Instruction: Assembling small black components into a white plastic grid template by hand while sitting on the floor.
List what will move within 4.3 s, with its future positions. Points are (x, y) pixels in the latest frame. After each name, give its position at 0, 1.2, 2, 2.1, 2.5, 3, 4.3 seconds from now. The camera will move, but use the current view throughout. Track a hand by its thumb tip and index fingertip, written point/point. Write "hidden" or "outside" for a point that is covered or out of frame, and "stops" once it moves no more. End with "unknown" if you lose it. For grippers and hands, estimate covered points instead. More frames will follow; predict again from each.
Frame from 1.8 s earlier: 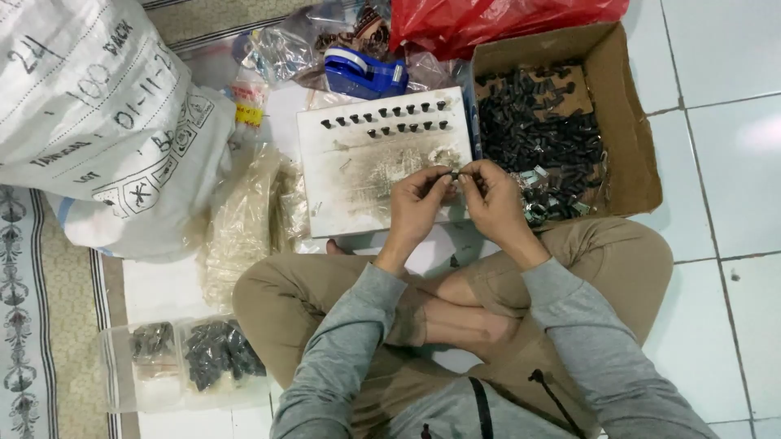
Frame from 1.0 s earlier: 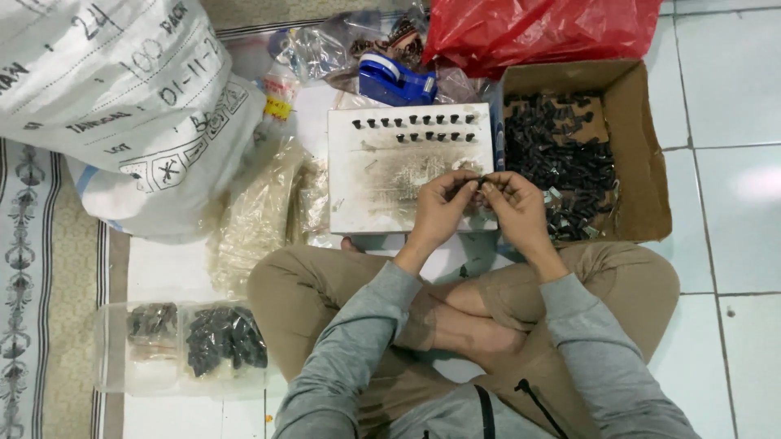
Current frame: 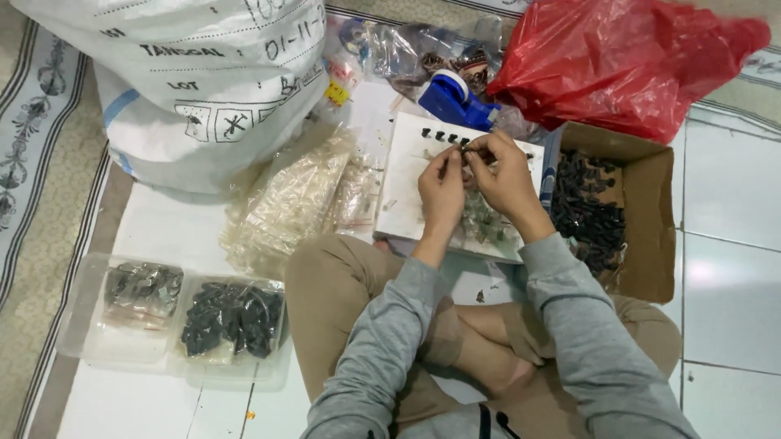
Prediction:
small black plastic component: (464, 148) (497, 164) (464, 154) (459, 152) (451, 150) (449, 151) (463, 151)
left hand: (454, 154)/(459, 149) (487, 167)/(493, 164) (447, 174)/(436, 160) (448, 174)/(436, 156) (455, 178)/(444, 151) (452, 173)/(440, 148) (580, 217)/(585, 205)
right hand: (469, 157)/(467, 152) (505, 168)/(502, 170) (473, 151)/(473, 144) (464, 151)/(463, 144) (455, 152)/(456, 147) (458, 156)/(459, 144) (572, 229)/(569, 223)

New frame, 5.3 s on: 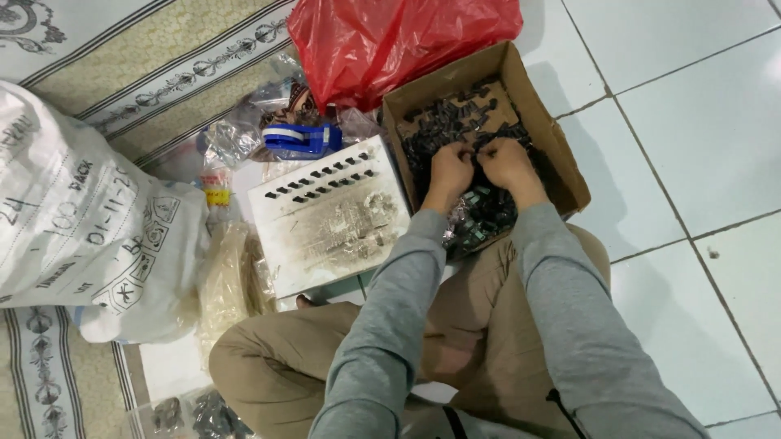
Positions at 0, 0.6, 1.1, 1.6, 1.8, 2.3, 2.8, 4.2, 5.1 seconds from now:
left hand: (465, 155)/(472, 150) (463, 162)/(464, 160) (443, 164)/(443, 162) (445, 164)/(449, 165) (445, 164)/(449, 165) (443, 165)/(446, 165) (450, 165)/(456, 167) (448, 167)/(453, 171) (444, 168)/(448, 168)
right hand: (484, 154)/(487, 151) (491, 153)/(494, 153) (483, 160)/(480, 157) (483, 157)/(476, 154) (477, 161)/(474, 160) (483, 148)/(486, 135) (482, 157)/(480, 159) (485, 145)/(485, 145) (473, 166)/(475, 159)

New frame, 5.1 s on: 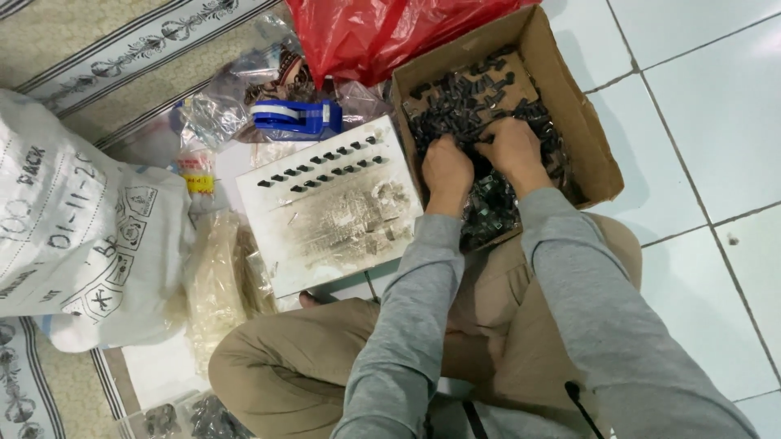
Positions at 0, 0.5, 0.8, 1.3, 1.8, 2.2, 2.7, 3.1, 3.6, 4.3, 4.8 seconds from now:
left hand: (451, 150)/(456, 149) (451, 151)/(456, 152) (454, 153)/(458, 150) (470, 157)/(477, 150) (475, 154)/(477, 151) (481, 152)/(483, 148) (477, 159)/(488, 150) (487, 153)/(499, 141) (486, 159)/(491, 149) (487, 153)/(489, 142) (489, 154)/(488, 142)
right hand: (482, 147)/(483, 140) (488, 143)/(492, 139) (499, 126)/(499, 119) (501, 131)/(500, 144) (514, 116)/(515, 117) (507, 136)/(503, 129) (513, 131)/(509, 143) (530, 131)/(520, 125) (523, 137)/(510, 131) (514, 136)/(505, 127) (508, 125)/(504, 117)

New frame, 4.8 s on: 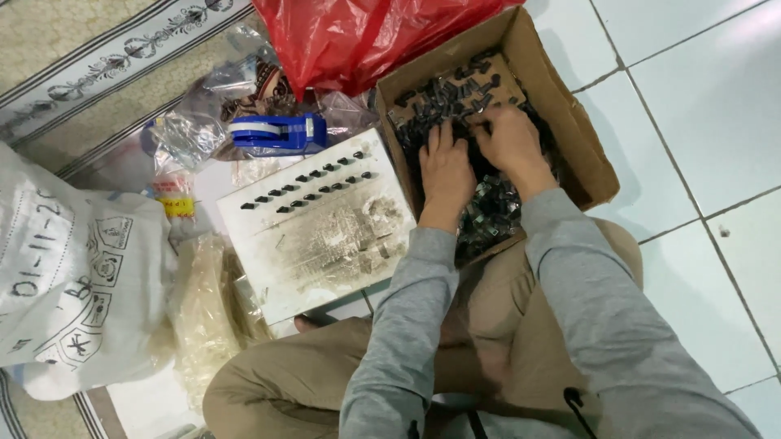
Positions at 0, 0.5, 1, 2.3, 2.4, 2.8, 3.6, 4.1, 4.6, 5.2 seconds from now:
left hand: (464, 159)/(461, 147) (459, 161)/(453, 144) (439, 164)/(434, 148) (448, 166)/(445, 151) (449, 164)/(445, 151) (448, 165)/(445, 154) (468, 179)/(468, 178) (476, 195)/(478, 193) (466, 181)/(464, 168) (475, 178)/(475, 164)
right hand: (481, 129)/(476, 120) (473, 114)/(466, 111) (449, 112)/(438, 109) (427, 92)/(436, 103) (427, 92)/(438, 105) (423, 98)/(433, 108) (522, 175)/(516, 170) (518, 196)/(512, 191) (486, 216)/(497, 204) (514, 165)/(518, 163)

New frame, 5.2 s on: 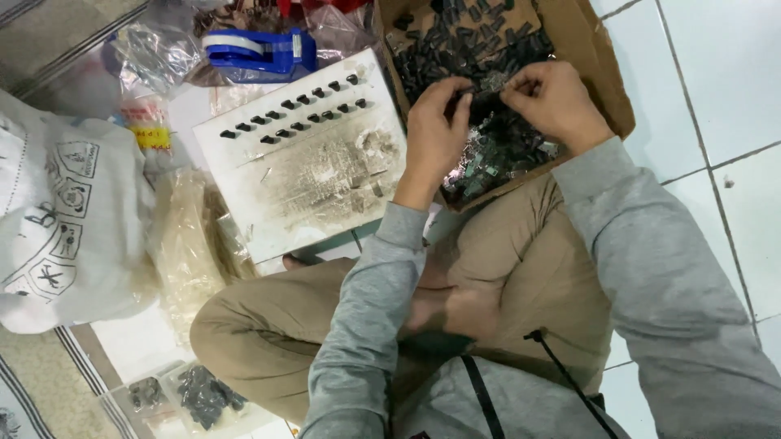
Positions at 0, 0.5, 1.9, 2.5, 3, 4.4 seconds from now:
small black plastic component: (464, 90) (395, 142) (400, 144) (393, 136) (279, 124) (271, 136)
left hand: (466, 101)/(468, 85) (385, 154)/(393, 147) (387, 159)/(387, 149) (374, 155)/(375, 146) (271, 169)/(253, 145) (397, 158)/(396, 137)
right hand: (507, 96)/(511, 95) (494, 95)/(490, 91) (405, 148)/(399, 153) (400, 149)/(397, 143) (275, 132)/(271, 124) (560, 79)/(564, 56)

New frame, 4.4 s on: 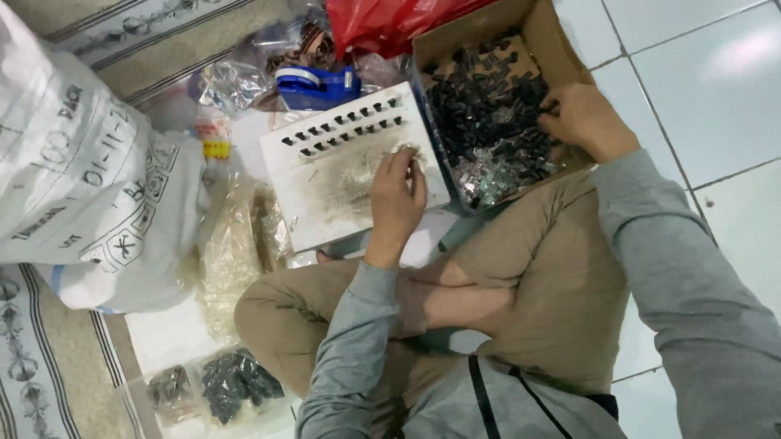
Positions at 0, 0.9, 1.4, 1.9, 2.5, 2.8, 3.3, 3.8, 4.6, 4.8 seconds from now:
small black plastic component: hidden hidden hidden hidden hidden hidden (510, 127) (388, 174) (328, 178) (328, 182)
left hand: (416, 167)/(417, 148) (505, 145)/(507, 137) (494, 155)/(494, 149) (498, 147)/(497, 142) (506, 146)/(503, 142) (498, 147)/(497, 145) (508, 136)/(512, 130) (381, 179)/(387, 172) (343, 173)/(349, 162) (338, 174)/(346, 164)
right hand: (548, 123)/(550, 106) (518, 151)/(511, 144) (516, 153)/(506, 143) (505, 150)/(502, 143) (503, 149)/(500, 142) (506, 149)/(504, 141) (545, 129)/(538, 123) (453, 164)/(451, 140) (321, 192)/(309, 188) (317, 200)/(303, 193)

